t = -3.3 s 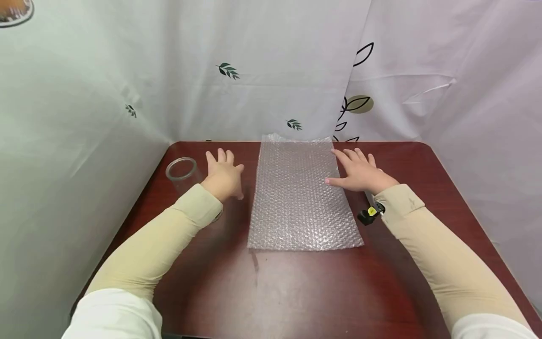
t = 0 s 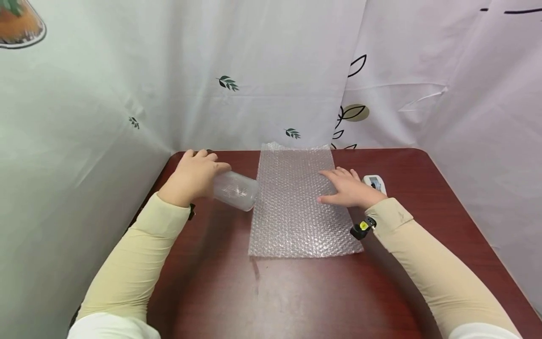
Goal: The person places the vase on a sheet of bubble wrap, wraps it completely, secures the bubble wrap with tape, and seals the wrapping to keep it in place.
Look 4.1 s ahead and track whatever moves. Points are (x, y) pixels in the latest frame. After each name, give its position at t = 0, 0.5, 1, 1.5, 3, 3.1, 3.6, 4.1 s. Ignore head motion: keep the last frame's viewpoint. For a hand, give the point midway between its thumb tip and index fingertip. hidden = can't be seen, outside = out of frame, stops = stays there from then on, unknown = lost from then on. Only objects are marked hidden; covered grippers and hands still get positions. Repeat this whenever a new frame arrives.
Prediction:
clear glass vase: (225, 186) (252, 188) (272, 188) (287, 195) (296, 197) (296, 199) (301, 210) (302, 219)
left hand: (213, 183) (241, 187) (261, 187) (274, 194) (280, 199) (280, 200) (283, 212) (285, 221)
right hand: (317, 186) (309, 185) (300, 184) (291, 192) (303, 198) (304, 199) (308, 210) (309, 220)

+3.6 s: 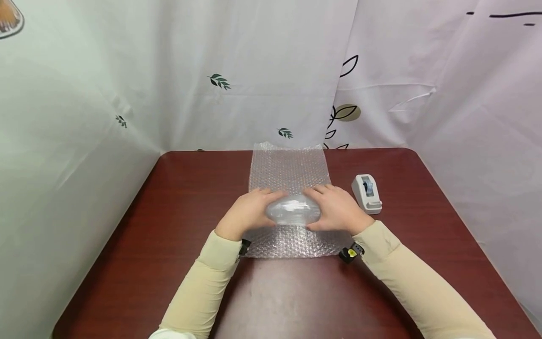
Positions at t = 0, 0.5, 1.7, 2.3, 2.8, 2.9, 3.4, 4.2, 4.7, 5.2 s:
clear glass vase: (295, 210) (296, 219) (297, 221) (297, 220) (297, 220) (297, 220) (297, 220) stops
left hand: (277, 212) (279, 221) (279, 222) (280, 222) (282, 221) (283, 222) (277, 233) (275, 220) (275, 216) (276, 212)
right hand: (302, 209) (303, 219) (331, 214) (341, 245) (342, 242) (342, 241) (341, 237) (345, 239) (346, 237) (319, 231)

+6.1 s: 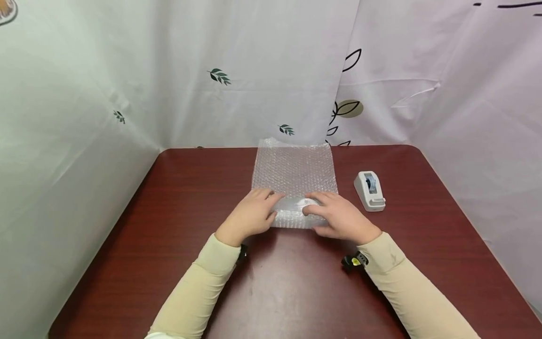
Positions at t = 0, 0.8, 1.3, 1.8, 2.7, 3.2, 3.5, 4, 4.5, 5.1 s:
clear glass vase: (296, 212) (299, 217) (299, 217) (299, 218) (300, 218) (298, 218) (298, 218) (298, 219) (299, 224) (301, 227)
bubble wrap sheet: (296, 190) (299, 194) (301, 196) (303, 199) (303, 200) (298, 201) (297, 202) (299, 203) (305, 208) (306, 212)
left hand: (277, 205) (283, 222) (284, 219) (283, 218) (284, 220) (284, 220) (284, 220) (278, 221) (287, 223) (289, 230)
right hand: (307, 222) (309, 220) (309, 216) (308, 214) (308, 206) (302, 215) (307, 219) (308, 219) (310, 226) (310, 232)

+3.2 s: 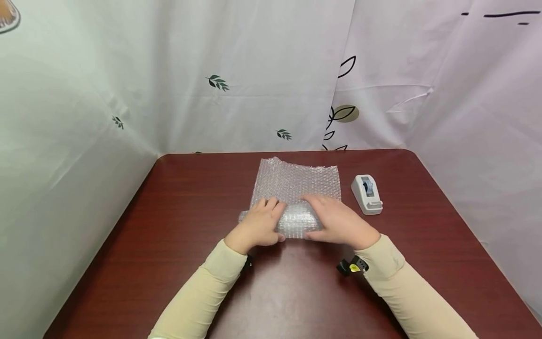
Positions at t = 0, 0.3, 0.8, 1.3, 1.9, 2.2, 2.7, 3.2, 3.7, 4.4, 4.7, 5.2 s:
clear glass vase: (296, 220) (297, 221) (296, 221) (298, 226) (299, 230) (298, 231) (296, 231) (296, 229) (294, 230) stops
bubble wrap sheet: (296, 203) (296, 205) (297, 206) (303, 210) (305, 215) (302, 216) (301, 216) (298, 215) stops
left hand: (282, 223) (282, 223) (277, 224) (286, 226) (287, 233) (282, 235) (273, 234) (274, 235) (274, 235) (274, 234) stops
right hand: (301, 218) (306, 222) (306, 222) (308, 229) (309, 234) (309, 235) (308, 233) (308, 227) (306, 231) (305, 228) stops

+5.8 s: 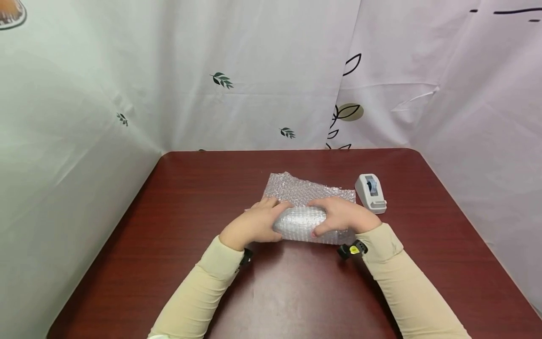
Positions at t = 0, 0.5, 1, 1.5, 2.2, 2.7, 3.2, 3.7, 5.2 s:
bubble wrap sheet: (302, 214) (304, 216) (305, 215) (301, 213) (300, 213) (300, 216) (299, 219) (299, 219) (296, 223)

